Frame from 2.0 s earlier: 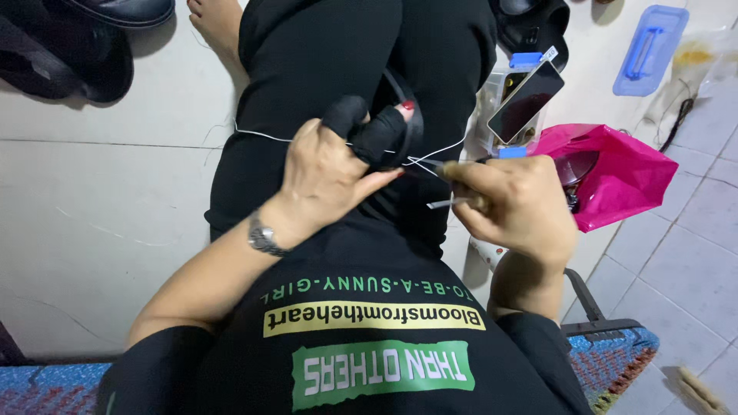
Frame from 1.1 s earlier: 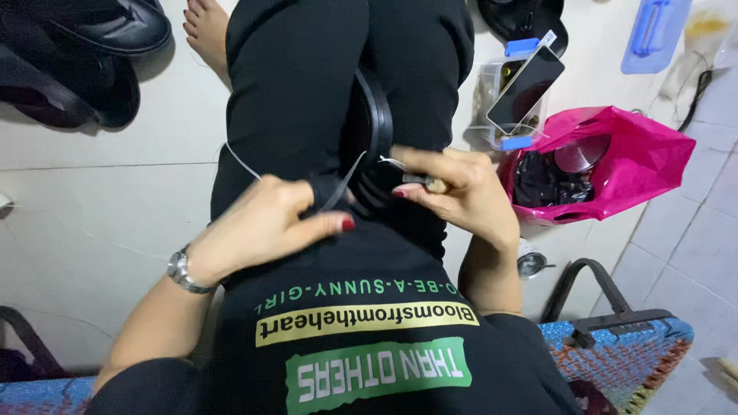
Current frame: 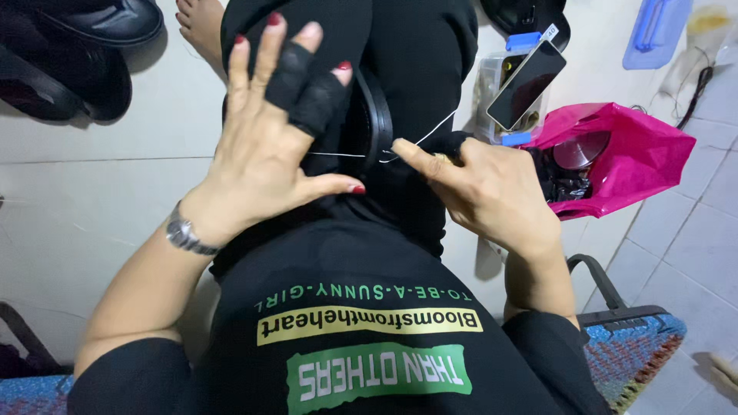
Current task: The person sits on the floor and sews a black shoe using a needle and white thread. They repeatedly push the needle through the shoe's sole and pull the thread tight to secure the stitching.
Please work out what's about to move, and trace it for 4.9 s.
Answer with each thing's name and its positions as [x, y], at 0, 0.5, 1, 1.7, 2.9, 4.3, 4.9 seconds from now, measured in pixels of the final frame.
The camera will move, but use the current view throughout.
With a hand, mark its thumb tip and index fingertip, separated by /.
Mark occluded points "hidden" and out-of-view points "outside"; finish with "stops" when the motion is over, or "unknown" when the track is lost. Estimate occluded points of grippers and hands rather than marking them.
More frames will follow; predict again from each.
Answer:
black sandal: [374, 118] [375, 131] [376, 120] [374, 123] [365, 122] [365, 122] [366, 131]
wooden-handled sewing awl: [438, 160] [417, 167] [404, 152] [469, 214] [702, 184] [431, 160] [409, 157]
white thread: [390, 159] [390, 159] [356, 171] [392, 163] [377, 169] [378, 161] [378, 161]
left hand: [362, 189]/[346, 73] [380, 184]/[358, 108] [321, 205]/[332, 190] [382, 174]/[338, 128] [139, 123]/[91, 83] [352, 195]/[339, 85] [377, 183]/[350, 114]
right hand: [429, 171]/[400, 147] [422, 176]/[388, 154] [408, 164]/[407, 147] [459, 227]/[454, 183] [673, 168]/[700, 168] [422, 168]/[393, 146] [409, 165]/[383, 148]

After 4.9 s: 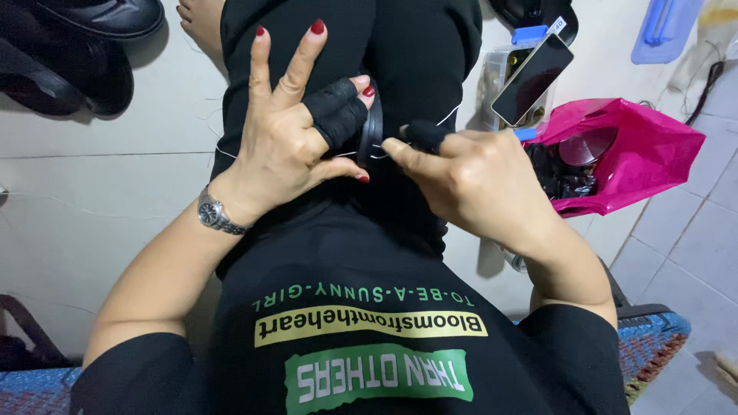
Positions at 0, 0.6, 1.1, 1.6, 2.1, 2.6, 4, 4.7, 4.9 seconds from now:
wooden-handled sewing awl: [415, 153] [405, 146] [519, 169] [431, 159] [418, 159] [405, 143] [443, 192] [612, 181] [660, 195]
white thread: [378, 157] [356, 156] [383, 162] [348, 155] [348, 155] [350, 166] [397, 158] [382, 159] [379, 155]
left hand: [382, 180]/[356, 109] [345, 178]/[354, 157] [369, 171]/[314, 171] [310, 161]/[240, 49] [372, 183]/[360, 106] [326, 185]/[320, 181] [379, 176]/[370, 126] [197, 122]/[164, 117] [157, 111]/[114, 104]
right hand: [415, 161]/[389, 144] [405, 155]/[408, 145] [521, 244]/[491, 182] [423, 169]/[394, 143] [417, 173]/[387, 149] [408, 168]/[403, 145] [440, 176]/[419, 163] [611, 144]/[612, 143] [617, 171]/[664, 159]

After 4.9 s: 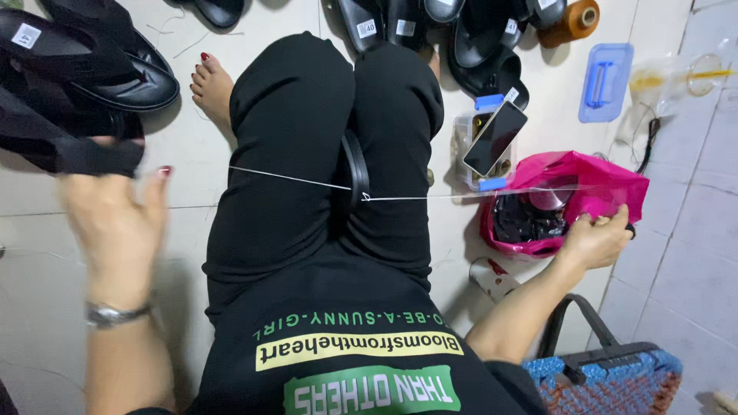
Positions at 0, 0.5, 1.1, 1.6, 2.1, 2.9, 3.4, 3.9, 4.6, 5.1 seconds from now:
black sandal: [355, 167] [355, 167] [355, 167] [358, 142] [356, 149] [358, 153] [356, 148] [356, 148] [363, 158] [352, 159]
wooden-handled sewing awl: [617, 228] [464, 193] [404, 169] [399, 198] [414, 197] [390, 203] [388, 201] [441, 246] [429, 230] [555, 220]
white thread: [369, 197] [376, 198] [344, 196] [353, 207] [360, 203] [360, 203] [352, 209] [370, 208] [378, 215] [363, 215]
left hand: [183, 160]/[149, 155] [355, 227]/[353, 198] [342, 245]/[313, 255] [339, 214]/[323, 222] [341, 227]/[312, 135] [369, 221]/[351, 158] [343, 220]/[347, 204] [371, 216]/[340, 176] [356, 229]/[340, 200] [258, 211]/[251, 200]
right hand: [578, 209]/[614, 197] [434, 219]/[426, 217] [378, 155]/[389, 141] [372, 187]/[376, 156] [406, 206]/[384, 186] [394, 208]/[368, 196] [393, 211]/[392, 200] [432, 250]/[401, 218] [403, 241]/[406, 237] [553, 195]/[559, 192]

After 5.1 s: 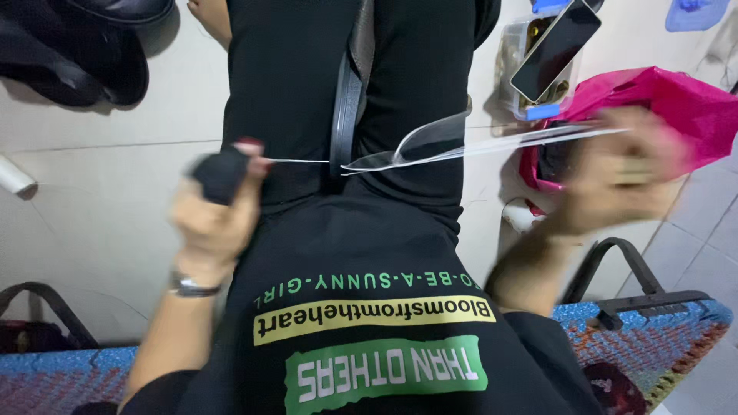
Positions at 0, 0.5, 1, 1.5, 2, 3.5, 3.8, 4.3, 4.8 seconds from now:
black sandal: [349, 95] [349, 95] [349, 95] [349, 95] [367, 99] [366, 100] [364, 95] [352, 96] [352, 96]
wooden-handled sewing awl: [630, 175] [426, 183] [447, 134] [430, 170] [422, 170] [462, 203] [430, 188] [500, 165] [435, 173]
left hand: [251, 162]/[239, 151] [335, 197]/[323, 186] [330, 221]/[288, 237] [254, 141]/[182, 63] [382, 198]/[358, 109] [380, 190]/[340, 130] [370, 180]/[342, 145] [279, 169]/[262, 142] [336, 209]/[329, 160]
right hand: [635, 142]/[642, 136] [402, 193]/[391, 156] [402, 122]/[405, 132] [430, 178]/[399, 149] [423, 183]/[383, 155] [424, 218]/[426, 173] [399, 210]/[401, 205] [500, 158]/[507, 129] [413, 184]/[407, 145]

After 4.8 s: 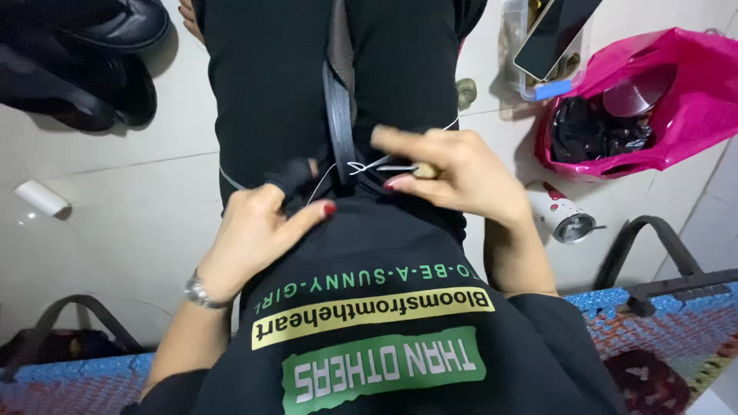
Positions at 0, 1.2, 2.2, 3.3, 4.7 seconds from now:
black sandal: [338, 98] [321, 33] [334, 63] [347, 81] [330, 71]
wooden-handled sewing awl: [421, 169] [343, 43] hidden [384, 168] [452, 206]
white thread: [360, 167] [336, 128] [354, 148] [319, 169] [352, 168]
left hand: [324, 213]/[314, 166] [320, 122]/[297, 117] [41, 149]/[22, 171] [356, 189]/[328, 87] [343, 210]/[285, 166]
right hand: [401, 182]/[389, 144] [334, 42]/outside [565, 109]/[605, 46] [378, 175]/[353, 156] [420, 225]/[424, 169]

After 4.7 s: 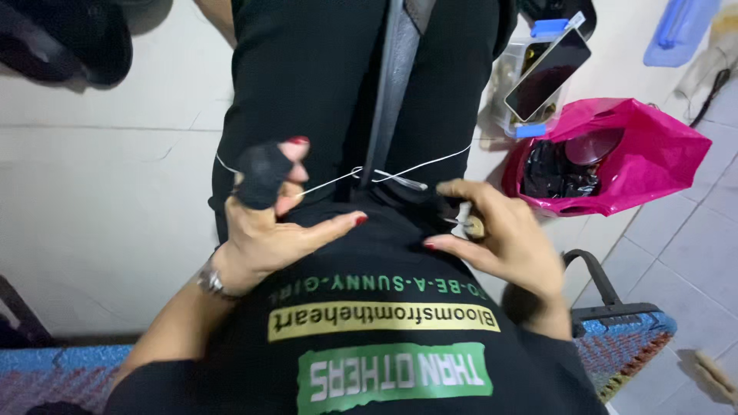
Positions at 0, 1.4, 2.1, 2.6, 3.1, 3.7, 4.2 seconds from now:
wooden-handled sewing awl: [470, 226] [643, 176] [483, 127] [601, 164] [434, 158] [424, 166] [410, 152]
white thread: [383, 175] [365, 173] [394, 170] [389, 163] [382, 153] [382, 153] [370, 170]
left hand: [362, 214]/[314, 161] [204, 136]/[173, 148] [336, 233]/[301, 243] unknown
right hand: [437, 240]/[448, 188] [634, 143]/[657, 131] [445, 111]/[452, 120] [594, 162]/[600, 148] [427, 170]/[401, 142] [427, 181]/[399, 155] [413, 166]/[412, 151]

